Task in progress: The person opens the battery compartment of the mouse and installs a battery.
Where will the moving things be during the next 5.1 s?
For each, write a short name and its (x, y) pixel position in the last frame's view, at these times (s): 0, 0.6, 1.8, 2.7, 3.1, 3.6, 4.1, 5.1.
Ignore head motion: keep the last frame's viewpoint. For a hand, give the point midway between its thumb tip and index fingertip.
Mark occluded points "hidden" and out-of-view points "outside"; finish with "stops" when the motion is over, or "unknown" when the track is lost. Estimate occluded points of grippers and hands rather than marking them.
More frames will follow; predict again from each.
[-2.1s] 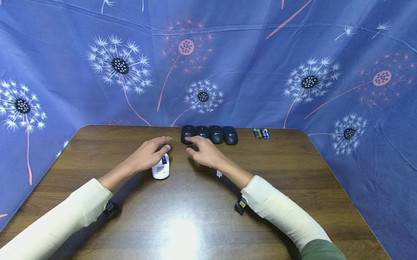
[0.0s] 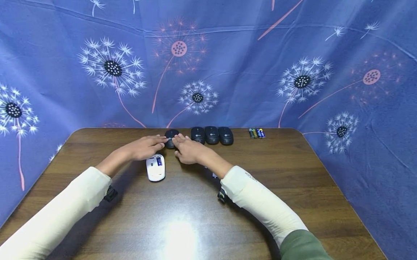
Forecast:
black wireless mouse: (171, 139) (170, 139) (168, 137) (171, 138) (174, 142) (176, 146) (176, 151) (176, 153)
left hand: (170, 142) (168, 136) (168, 133) (170, 133) (173, 135) (179, 140) (176, 145) (174, 146)
right hand: (176, 146) (176, 138) (174, 134) (176, 132) (179, 137) (183, 140) (182, 140) (179, 146)

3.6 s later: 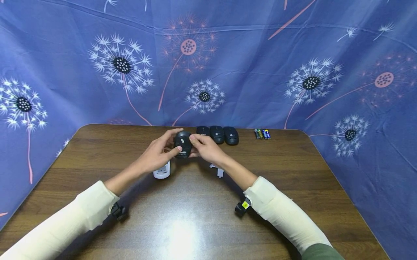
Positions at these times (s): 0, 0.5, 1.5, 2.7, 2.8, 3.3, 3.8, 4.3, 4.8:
black wireless mouse: (183, 144) (182, 149) (182, 151) stops
black battery cover: (186, 139) (185, 142) (186, 143) (212, 142) (217, 144) (228, 156) (235, 163) (238, 167) (237, 167)
left hand: (185, 138) (182, 143) (181, 145) stops
right hand: (189, 139) (189, 139) (185, 145) (216, 141) (220, 145) (234, 156) (241, 163) (243, 168) (243, 168)

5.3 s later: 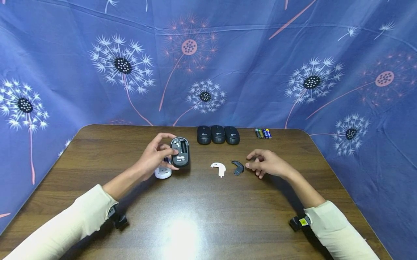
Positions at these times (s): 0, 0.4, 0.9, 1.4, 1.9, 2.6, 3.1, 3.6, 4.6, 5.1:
blue and yellow AA battery: (268, 134) (268, 134) (268, 134) (268, 134) (268, 134) (268, 134) (269, 133) (273, 134) (282, 129) (281, 129)
right hand: (251, 164) (257, 160) (266, 155) (273, 151) (276, 145) (275, 135) (273, 133) (277, 135) (286, 128) (284, 128)

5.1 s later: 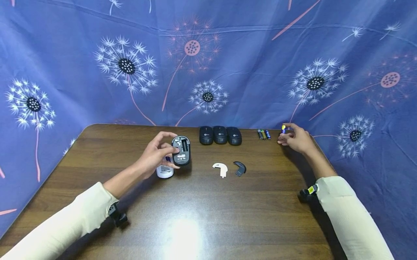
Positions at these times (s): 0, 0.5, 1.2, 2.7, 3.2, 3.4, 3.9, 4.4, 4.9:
blue and yellow AA battery: (284, 130) (270, 128) (248, 133) (208, 140) (199, 140) (195, 140) (189, 146) (190, 149) (190, 151)
right hand: (287, 130) (274, 128) (250, 133) (209, 140) (200, 141) (196, 141) (189, 145) stops

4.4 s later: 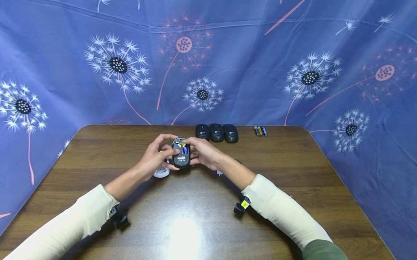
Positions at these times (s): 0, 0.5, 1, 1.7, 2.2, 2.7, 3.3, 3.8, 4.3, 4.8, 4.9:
black wireless mouse: (181, 153) (182, 152) (184, 155) (184, 159) (165, 150) (146, 150) (131, 152) (118, 156) (104, 151) (103, 145) (104, 145)
blue and yellow AA battery: (185, 148) (185, 150) (186, 150) (187, 154) (168, 145) (150, 144) (134, 145) (123, 150) (108, 145) (106, 141) (107, 141)
left hand: (180, 145) (180, 144) (181, 147) (182, 152) (160, 144) (142, 144) (127, 145) (116, 149) (101, 144) (100, 138) (101, 138)
right hand: (184, 143) (183, 143) (186, 144) (192, 155) (175, 150) (154, 149) (134, 152) (113, 158) (103, 151) (101, 149) (100, 149)

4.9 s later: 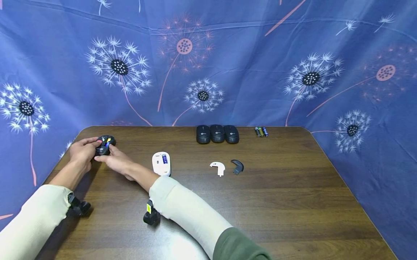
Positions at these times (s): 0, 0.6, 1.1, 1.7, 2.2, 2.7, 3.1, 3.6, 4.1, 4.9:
left hand: (103, 139) (97, 133) (111, 127) (123, 126) (141, 129) (157, 131) (170, 134) (182, 137) (189, 132) (204, 140)
right hand: (101, 150) (104, 149) (112, 137) (134, 133) (145, 137) (159, 138) (172, 139) (190, 140) (201, 137) (208, 142)

